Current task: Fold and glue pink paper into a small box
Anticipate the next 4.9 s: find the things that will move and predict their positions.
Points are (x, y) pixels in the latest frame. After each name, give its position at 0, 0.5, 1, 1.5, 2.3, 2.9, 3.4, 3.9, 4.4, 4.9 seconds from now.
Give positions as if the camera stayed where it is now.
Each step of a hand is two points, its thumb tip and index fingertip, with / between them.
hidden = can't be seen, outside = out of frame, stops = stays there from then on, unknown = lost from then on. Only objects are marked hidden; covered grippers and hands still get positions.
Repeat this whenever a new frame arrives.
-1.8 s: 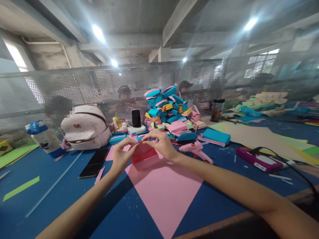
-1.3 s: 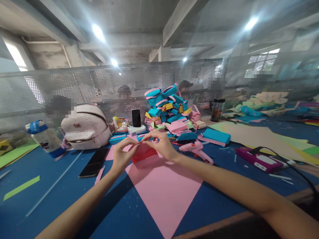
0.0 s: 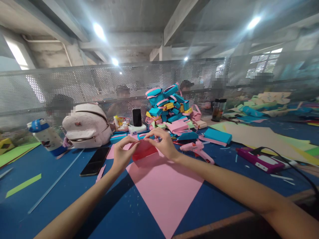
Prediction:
small pink paper box: (145, 152) (146, 152) (145, 154) (146, 152) (147, 153) (146, 146) (134, 142) (136, 153) (139, 156) (143, 156)
pink hot glue gun: (197, 149) (197, 149) (197, 149) (197, 149) (197, 149) (197, 149) (197, 149) (191, 147) (186, 145) (178, 162)
left hand: (139, 142)/(139, 145) (141, 144)/(140, 145) (141, 144)/(141, 146) (140, 142)/(139, 145) (140, 142)/(139, 146) (138, 140)/(138, 142) (131, 138)/(133, 136) (134, 150)/(139, 148) (136, 157)/(137, 160) (138, 160)/(140, 162)
right hand: (145, 138)/(145, 140) (144, 141)/(143, 141) (143, 141)/(144, 141) (143, 140)/(142, 136) (146, 136)/(142, 135) (151, 131)/(151, 132) (189, 136)/(183, 141) unknown

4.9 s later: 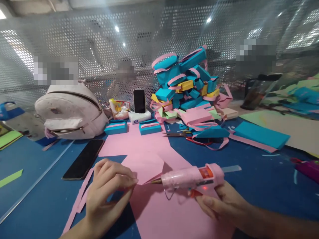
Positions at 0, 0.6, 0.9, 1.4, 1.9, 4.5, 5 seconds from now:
left hand: (131, 179)/(134, 187) (134, 180)/(137, 190) (135, 181)/(139, 191) (134, 182)/(138, 191) (133, 181)/(137, 190) (122, 177)/(127, 184) (127, 177)/(131, 184)
right hand: (200, 195)/(199, 208) (199, 197)/(209, 216) (199, 197)/(213, 214) (201, 196)/(198, 202) (201, 194)/(206, 208) unknown

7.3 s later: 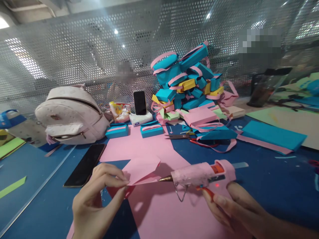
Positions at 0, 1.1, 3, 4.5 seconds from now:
small pink paper box: (138, 175) (136, 174) (136, 175) (129, 185)
left hand: (124, 183)/(125, 189) (121, 181)/(123, 187) (122, 181)/(122, 186) (114, 183)/(117, 181)
right hand: (212, 190)/(227, 215) (206, 183)/(218, 207) unknown

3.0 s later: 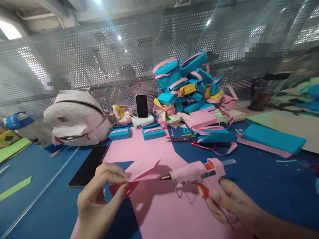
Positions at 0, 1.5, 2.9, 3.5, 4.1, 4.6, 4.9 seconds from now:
small pink paper box: (139, 175) (133, 183) outside outside outside outside outside
left hand: (125, 181)/(126, 185) (120, 181)/(122, 179) outside outside outside outside outside

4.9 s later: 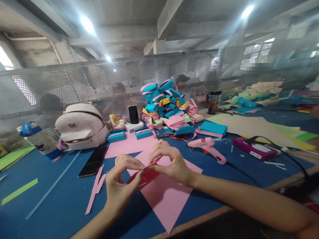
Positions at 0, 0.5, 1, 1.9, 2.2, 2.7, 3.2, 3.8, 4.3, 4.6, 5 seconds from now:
left hand: (142, 169)/(142, 172) (142, 167)/(141, 170) (141, 167)/(140, 170) (143, 168)/(143, 170) (142, 168)/(144, 171) (143, 169)/(144, 171) (139, 164)/(140, 166) (137, 162)/(138, 163) (139, 166)/(143, 166) (138, 162)/(140, 163) (139, 159)/(140, 159)
right hand: (146, 165)/(150, 166) (149, 161)/(152, 162) (150, 160)/(153, 161) (149, 165)/(152, 166) (148, 166)/(151, 167) (147, 168)/(150, 168) (150, 159)/(153, 160) (151, 155)/(154, 156) (148, 163)/(150, 161) (150, 156)/(153, 158) (153, 149)/(157, 151)

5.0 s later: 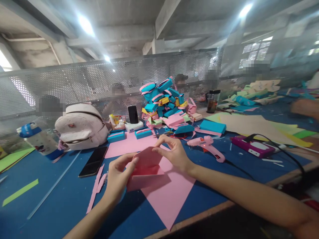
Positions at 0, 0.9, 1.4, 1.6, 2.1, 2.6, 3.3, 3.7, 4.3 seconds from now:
small pink paper box: (147, 171) (148, 168) (152, 166) (151, 162) (152, 160) (152, 160) (152, 159) (153, 157) (135, 132)
left hand: (138, 158)/(140, 158) (138, 156)/(137, 156) (138, 155)/(137, 155) (134, 153)/(132, 150) (130, 152)/(129, 150) (130, 151)/(131, 152) (131, 153)/(129, 154) (124, 146)/(122, 148) unknown
right hand: (152, 148)/(156, 150) (148, 153)/(152, 154) (149, 150)/(154, 152) (151, 148)/(155, 149) (152, 145)/(156, 146) (152, 145)/(156, 146) (152, 145)/(155, 146) (153, 143)/(157, 144) (132, 122)/(136, 124)

